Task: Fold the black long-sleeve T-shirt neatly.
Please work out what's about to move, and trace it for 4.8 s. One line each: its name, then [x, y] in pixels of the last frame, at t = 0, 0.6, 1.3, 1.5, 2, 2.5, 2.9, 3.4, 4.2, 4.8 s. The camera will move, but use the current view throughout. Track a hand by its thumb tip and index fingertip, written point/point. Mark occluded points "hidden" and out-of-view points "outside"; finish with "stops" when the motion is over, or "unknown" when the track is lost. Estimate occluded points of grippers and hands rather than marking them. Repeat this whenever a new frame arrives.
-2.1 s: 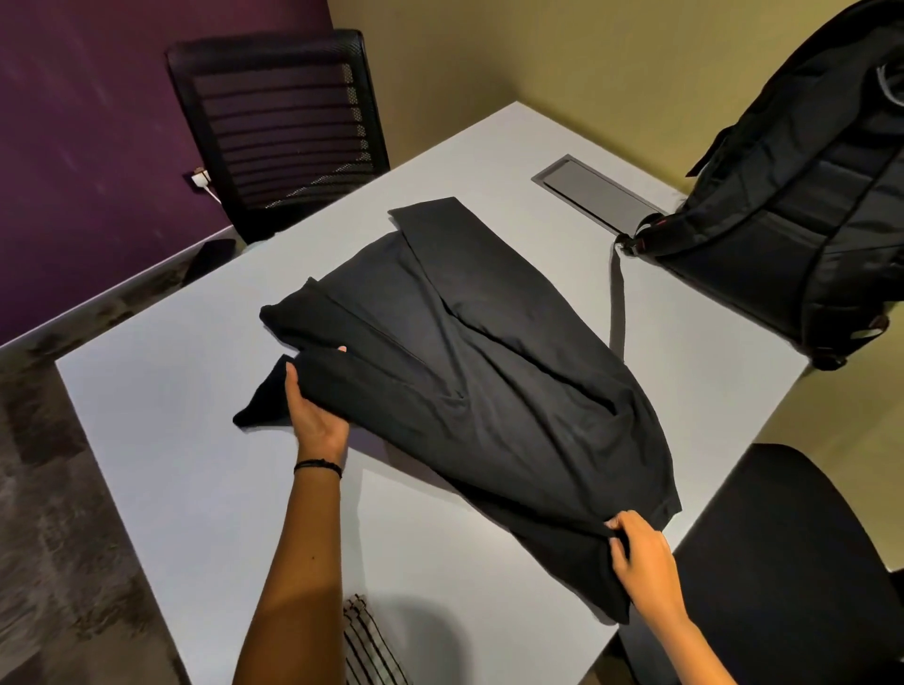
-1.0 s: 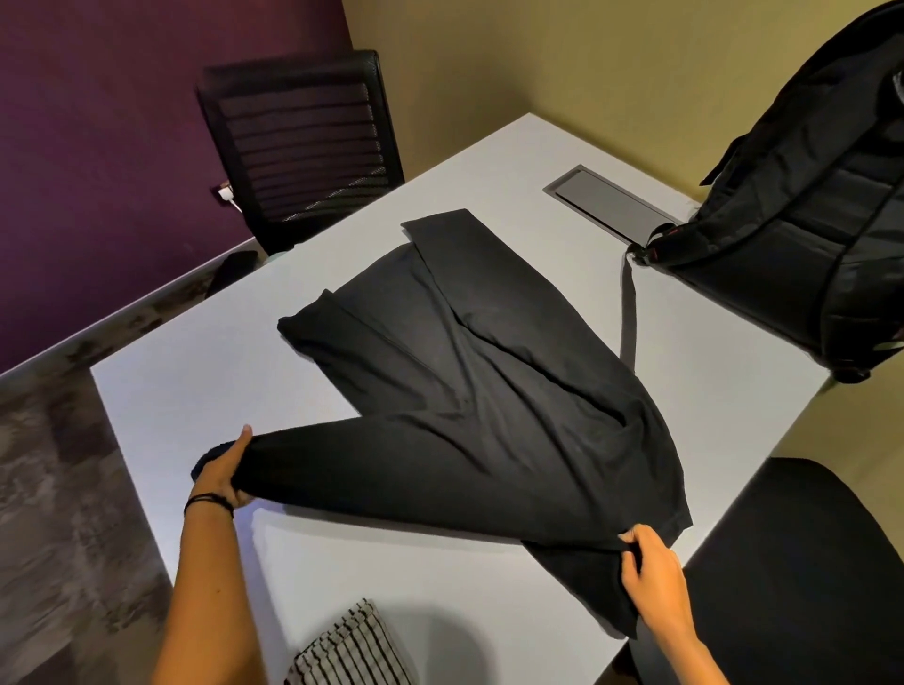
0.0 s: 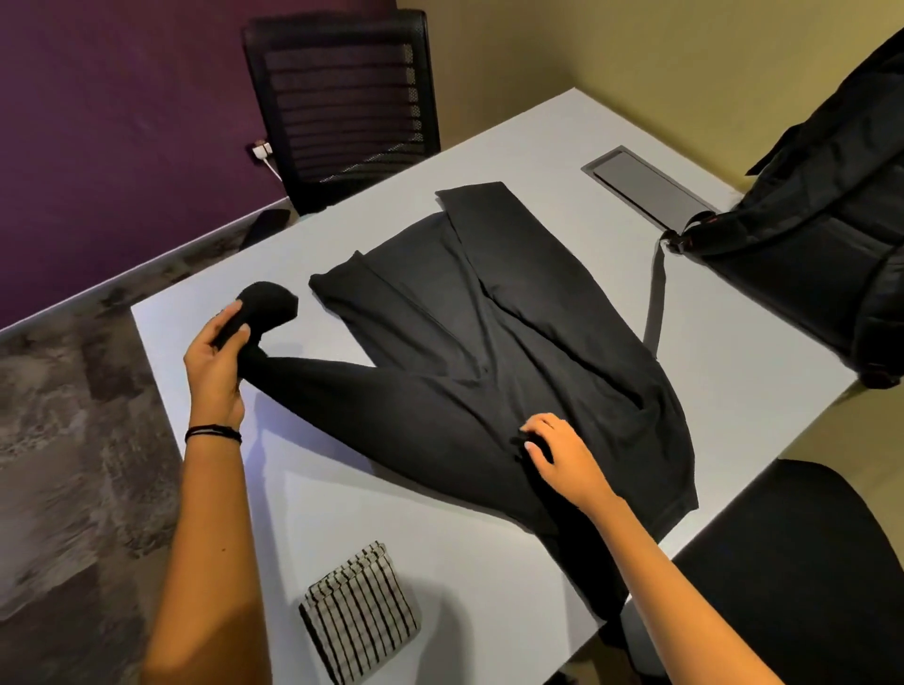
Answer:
black long-sleeve T-shirt: [511, 367] [490, 336] [512, 346] [511, 353] [516, 361] [523, 365] [523, 366] [512, 370] [501, 376] [507, 376]
left hand: [249, 331]/[243, 307] [262, 264]/[251, 234] [381, 350]/[357, 326] [408, 377]/[389, 352] [451, 413]/[430, 389] [464, 428]/[468, 433] [435, 431]/[442, 432] [436, 419]/[420, 423] [587, 555]/[591, 508] [590, 425]/[597, 399]
right hand: [527, 443]/[523, 434] [478, 375]/[486, 379] [552, 371]/[540, 359] [562, 394]/[551, 382] [548, 540]/[558, 496] [591, 542]/[600, 538] [605, 541]/[605, 526] [577, 602]/[587, 584] [654, 497]/[670, 486] [682, 511]/[682, 502]

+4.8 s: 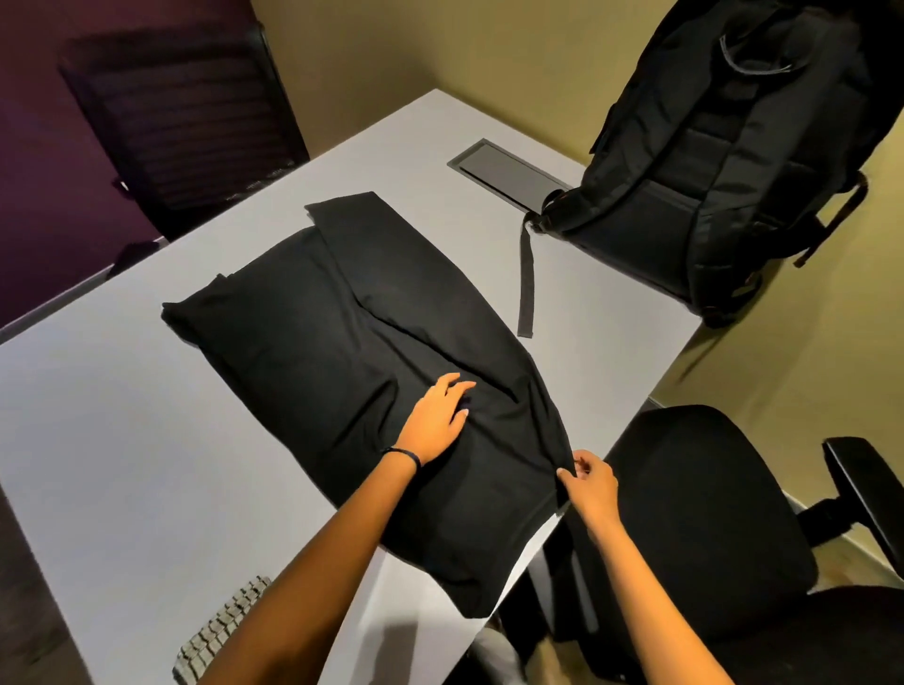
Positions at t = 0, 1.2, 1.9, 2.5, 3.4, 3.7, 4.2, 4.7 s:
black long-sleeve T-shirt: [379, 374] [386, 363] [397, 383] [372, 374] [364, 362] [365, 357] [358, 343] [351, 340]
left hand: [465, 408]/[470, 382] [404, 299]/[423, 279] [476, 335]/[486, 340] [398, 416]/[413, 423] [359, 380]/[377, 364] [345, 333]/[359, 314] [343, 263]/[339, 241] [307, 237]/[285, 230]
right hand: [560, 473]/[559, 464] [558, 418]/[554, 414] [556, 418]/[550, 417] [508, 498]/[490, 494] [438, 358]/[428, 358] [405, 300]/[410, 288] [376, 249]/[386, 245] [301, 285]/[286, 282]

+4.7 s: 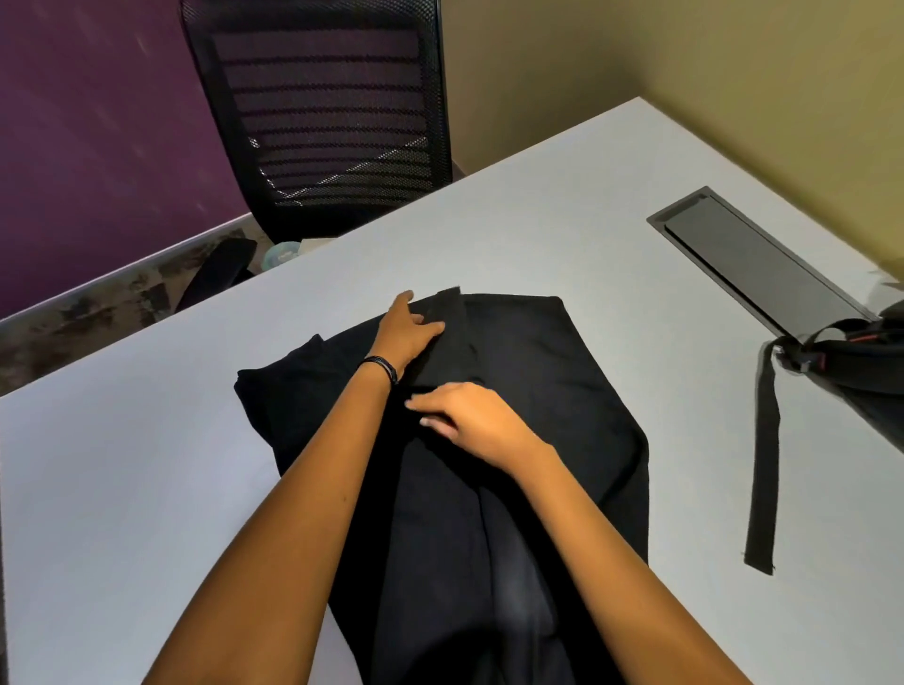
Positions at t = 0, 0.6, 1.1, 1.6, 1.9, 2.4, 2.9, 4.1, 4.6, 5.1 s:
black long-sleeve T-shirt: [480, 508] [463, 512] [433, 530] [450, 531] [449, 534] [451, 549] [480, 606] [474, 648] [471, 657] [494, 665]
left hand: [444, 321]/[413, 295] [309, 344]/[316, 316] [367, 331]/[369, 324] [353, 320]/[383, 304] [360, 319]/[361, 294] [380, 392]/[379, 362] [429, 452]/[428, 426] [405, 522]/[407, 479] [420, 545]/[410, 488] [538, 666]/[553, 601]
right hand: [426, 411]/[404, 397] [559, 333]/[566, 335] [404, 389]/[381, 367] [441, 493]/[447, 418] [446, 507]/[454, 431] [511, 474]/[492, 460] [558, 668]/[560, 669] outside outside outside/[618, 666]

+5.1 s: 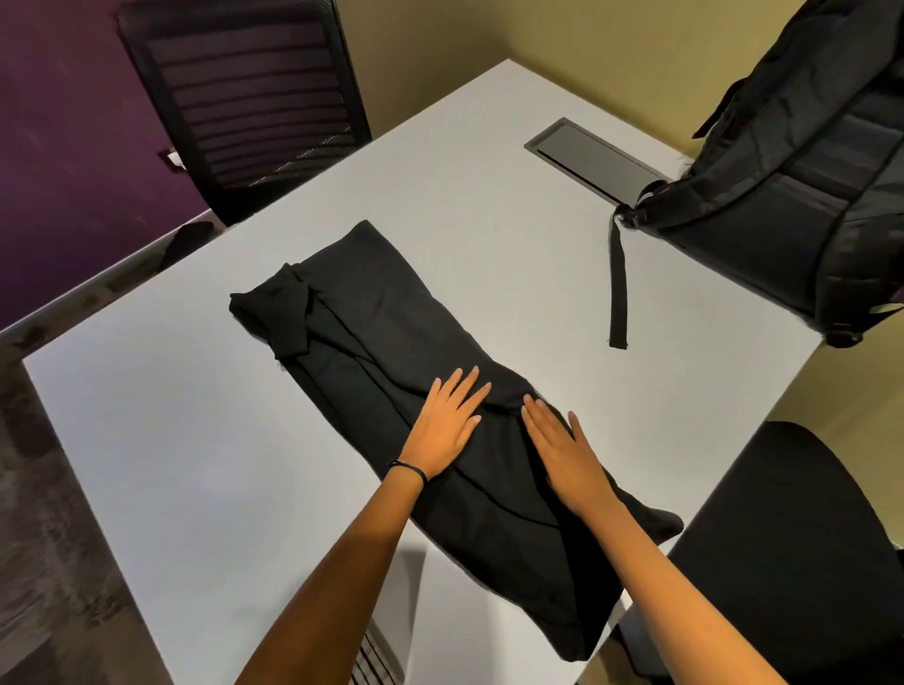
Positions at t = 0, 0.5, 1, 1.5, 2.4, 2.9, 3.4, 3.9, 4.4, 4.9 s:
black long-sleeve T-shirt: [452, 424] [456, 419] [452, 410] [452, 422] [449, 420] [440, 411] [432, 406] [427, 403] [427, 411] [428, 450]
left hand: [478, 413]/[485, 382] [469, 402]/[469, 366] [417, 396]/[404, 369] [410, 420]/[405, 392] [353, 365]/[349, 343] [351, 340]/[318, 324] [299, 299]/[283, 284] [260, 305]/[226, 268] [170, 269]/[159, 237] [103, 231]/[154, 188]
right hand: [557, 443]/[528, 404] [535, 434]/[530, 401] [505, 512]/[474, 455] [474, 510]/[465, 479] [497, 475]/[487, 469] [478, 425]/[457, 397] [459, 406]/[443, 378] [467, 395]/[453, 385] [489, 388]/[463, 358] [412, 378]/[390, 376]

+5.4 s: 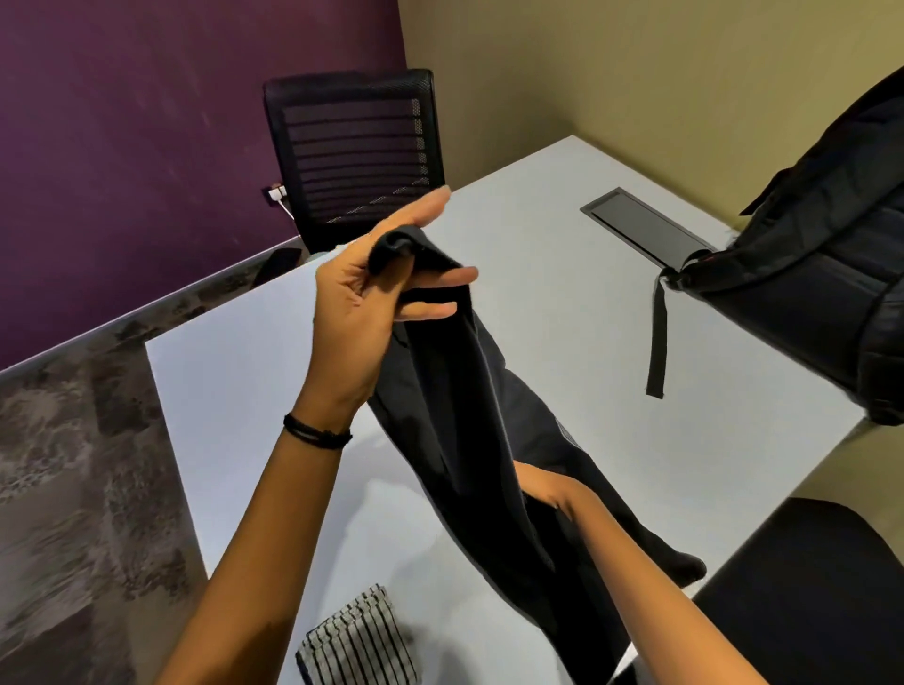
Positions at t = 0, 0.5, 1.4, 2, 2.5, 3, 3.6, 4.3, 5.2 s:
black long-sleeve T-shirt: [494, 445] [489, 424] [488, 441] [484, 443] [481, 437] [485, 445] [486, 446] [474, 438] [455, 414]
left hand: [406, 240]/[425, 196] [420, 223]/[412, 209] [481, 455]/[491, 457] [533, 477]/[535, 428] [510, 514]/[524, 476] [508, 564]/[515, 530] [508, 514]/[504, 508] [448, 427]/[453, 399] [348, 316]/[321, 320]
right hand: [481, 469]/[470, 472] [517, 424]/[499, 476] [519, 542]/[535, 520] [600, 506]/[604, 500] [610, 538]/[627, 517] [574, 511]/[590, 500] [594, 524]/[602, 497] [512, 436]/[506, 415] [430, 296]/[451, 273]

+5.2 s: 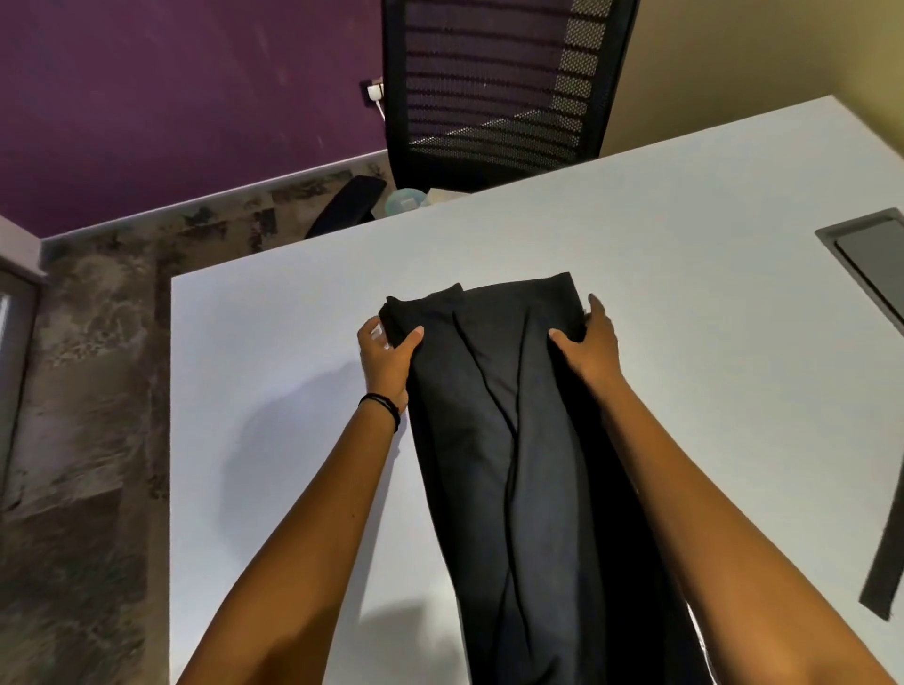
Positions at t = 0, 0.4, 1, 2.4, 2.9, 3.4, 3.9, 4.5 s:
black long-sleeve T-shirt: [537, 523] [539, 517] [552, 571] outside outside outside outside outside
left hand: [422, 329]/[384, 318] [402, 300]/[396, 294] [402, 340]/[393, 321] [483, 642]/[464, 586] [491, 588]/[469, 631] [476, 588]/[465, 630] [448, 617]/[444, 650] [478, 653]/[457, 615]
right hand: [547, 328]/[586, 296] [543, 296]/[558, 305] [552, 318]/[572, 284] [700, 595]/[689, 567] [659, 560]/[664, 559] [641, 582]/[646, 571] [690, 582]/[699, 564] [713, 588]/[710, 624]

